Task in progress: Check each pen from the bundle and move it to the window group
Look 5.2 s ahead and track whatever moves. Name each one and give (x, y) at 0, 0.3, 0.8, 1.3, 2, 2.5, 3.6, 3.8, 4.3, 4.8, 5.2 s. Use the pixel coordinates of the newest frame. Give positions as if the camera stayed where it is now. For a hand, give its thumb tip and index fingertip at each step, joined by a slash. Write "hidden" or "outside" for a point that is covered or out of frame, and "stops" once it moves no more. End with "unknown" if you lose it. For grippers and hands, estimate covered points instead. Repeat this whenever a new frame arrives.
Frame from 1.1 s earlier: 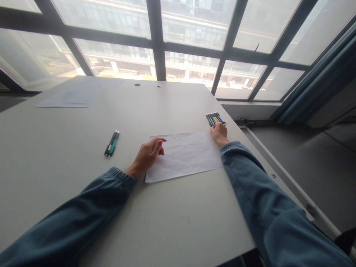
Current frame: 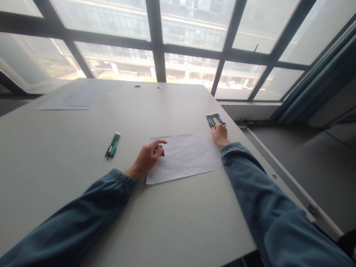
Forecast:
black pen: (111, 145) (111, 145) (111, 145) (111, 145) (111, 146) (111, 146) (147, 134) (164, 136) (172, 147) stops
left hand: (164, 147)/(167, 143) (164, 149)/(168, 146) (163, 150)/(167, 147) (166, 152)/(168, 150) (118, 132)/(119, 128) (117, 136)/(114, 136) (145, 130)/(143, 127) (157, 135)/(153, 133) (163, 150)/(165, 148) (164, 150)/(164, 150) (165, 151)/(166, 152)
right hand: (213, 128)/(213, 130) (214, 129)/(214, 131) (196, 138)/(187, 136) (184, 148)/(181, 150) (184, 149)/(182, 151) (184, 149)/(182, 151) (183, 145)/(179, 144) (188, 137)/(184, 137) (187, 141)/(189, 148) (188, 142)/(189, 151) (189, 142)/(187, 147)

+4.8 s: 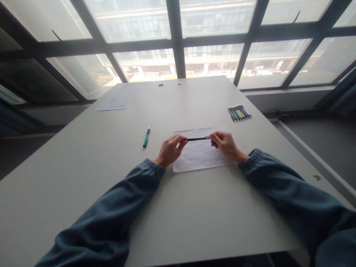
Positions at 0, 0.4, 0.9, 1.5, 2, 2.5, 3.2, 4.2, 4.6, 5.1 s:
left hand: (187, 141)/(187, 142) (188, 143)/(189, 144) (188, 143)/(187, 146) (187, 141)/(189, 146) (192, 144)/(189, 139) (190, 142)/(189, 141) (186, 140)/(184, 150) (188, 140)/(187, 140) stops
right hand: (211, 134)/(212, 143) (212, 134)/(210, 139) (211, 135)/(209, 139) (210, 136)/(209, 135) stops

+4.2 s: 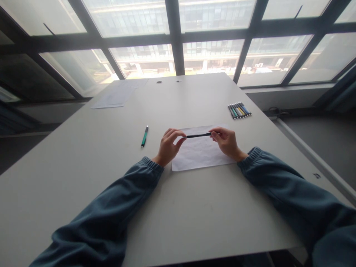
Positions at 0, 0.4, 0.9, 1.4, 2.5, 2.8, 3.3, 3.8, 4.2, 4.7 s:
right hand: (211, 132)/(209, 132) (211, 133)/(209, 133) (211, 134)/(209, 134) (208, 137)/(205, 136) (208, 138)/(207, 135) (208, 137)/(207, 135) (205, 140)/(204, 137) (207, 138)/(205, 137) (209, 135)/(207, 134) (210, 134)/(208, 133)

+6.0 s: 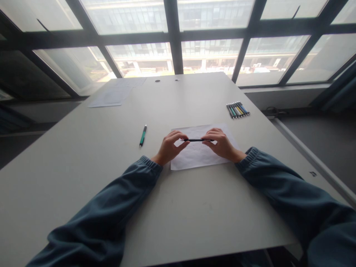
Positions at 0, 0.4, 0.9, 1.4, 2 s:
black pen: (198, 140) (200, 135) (207, 130) (211, 127) (204, 136)
thin pen refill with tip: hidden (185, 137) (187, 132) (187, 128) (196, 143)
left hand: (190, 142)/(188, 140) (187, 139)/(186, 137) (180, 132)/(180, 134) (178, 131)/(177, 132) (188, 142)/(189, 143)
right hand: (201, 142)/(201, 141) (205, 136)/(204, 136) (212, 131)/(209, 130) (214, 130)/(213, 129) (209, 135)/(206, 133)

